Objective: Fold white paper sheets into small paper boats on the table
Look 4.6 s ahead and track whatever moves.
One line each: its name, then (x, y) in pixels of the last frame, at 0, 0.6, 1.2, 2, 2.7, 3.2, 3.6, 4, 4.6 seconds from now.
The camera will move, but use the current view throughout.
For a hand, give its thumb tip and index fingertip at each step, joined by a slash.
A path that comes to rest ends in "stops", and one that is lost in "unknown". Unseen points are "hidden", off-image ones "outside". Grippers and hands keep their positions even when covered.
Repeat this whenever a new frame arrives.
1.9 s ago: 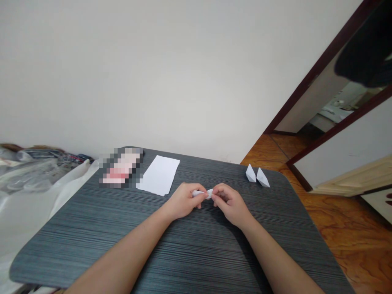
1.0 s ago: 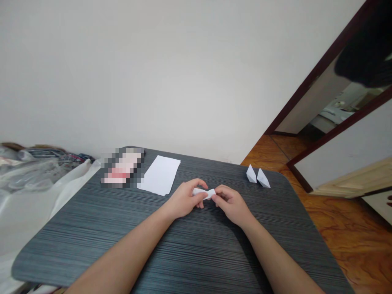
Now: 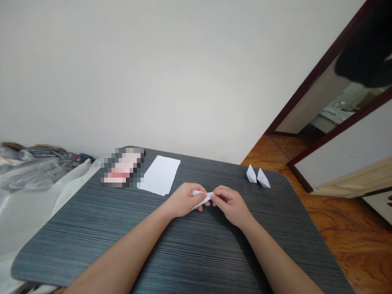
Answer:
right hand: (213, 197)/(212, 203) (215, 198)/(209, 201) (215, 197)/(210, 195) (213, 199)/(212, 206) (215, 198)/(215, 206) (213, 200)/(213, 206) (213, 199)/(214, 207) (218, 195)/(221, 204) (219, 193)/(219, 198)

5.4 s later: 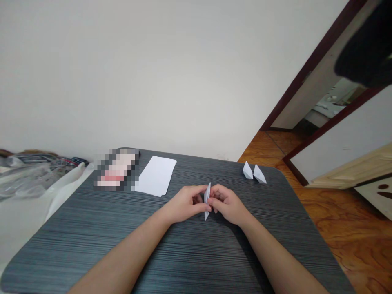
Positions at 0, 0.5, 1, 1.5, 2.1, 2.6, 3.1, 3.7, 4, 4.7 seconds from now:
folded white paper: (208, 200) (207, 194) (209, 194) (206, 193) (205, 190) (204, 191) (204, 191) (204, 191) (204, 195) (207, 197)
left hand: (211, 208)/(212, 200) (209, 202)/(210, 186) (210, 201)/(211, 185) (203, 193)/(207, 179) (205, 190)/(207, 185) (205, 193)/(206, 194) (204, 192)/(205, 194) (207, 196)/(207, 196) (206, 199)/(207, 200) (208, 201)/(207, 204)
right hand: (209, 200)/(209, 198) (209, 199)/(207, 191) (212, 195)/(209, 188) (214, 192)/(207, 186) (214, 194)/(205, 185) (213, 191)/(211, 199) (213, 191)/(214, 203) (213, 191)/(214, 202) (212, 193)/(212, 200) (213, 191)/(213, 198)

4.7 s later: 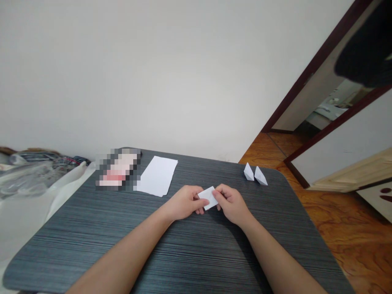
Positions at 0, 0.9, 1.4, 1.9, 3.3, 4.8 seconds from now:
left hand: (210, 202)/(208, 205) (209, 203)/(208, 205) (208, 193)/(207, 200) (206, 191)/(207, 201) (205, 188)/(206, 197) (209, 197)/(210, 199)

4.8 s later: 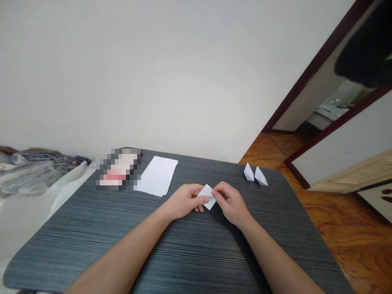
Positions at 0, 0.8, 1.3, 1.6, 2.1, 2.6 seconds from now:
right hand: (215, 192)/(214, 196) (214, 194)/(212, 189) (211, 196)/(213, 206) (211, 196)/(214, 207) (210, 198)/(213, 207) (213, 194)/(216, 204)

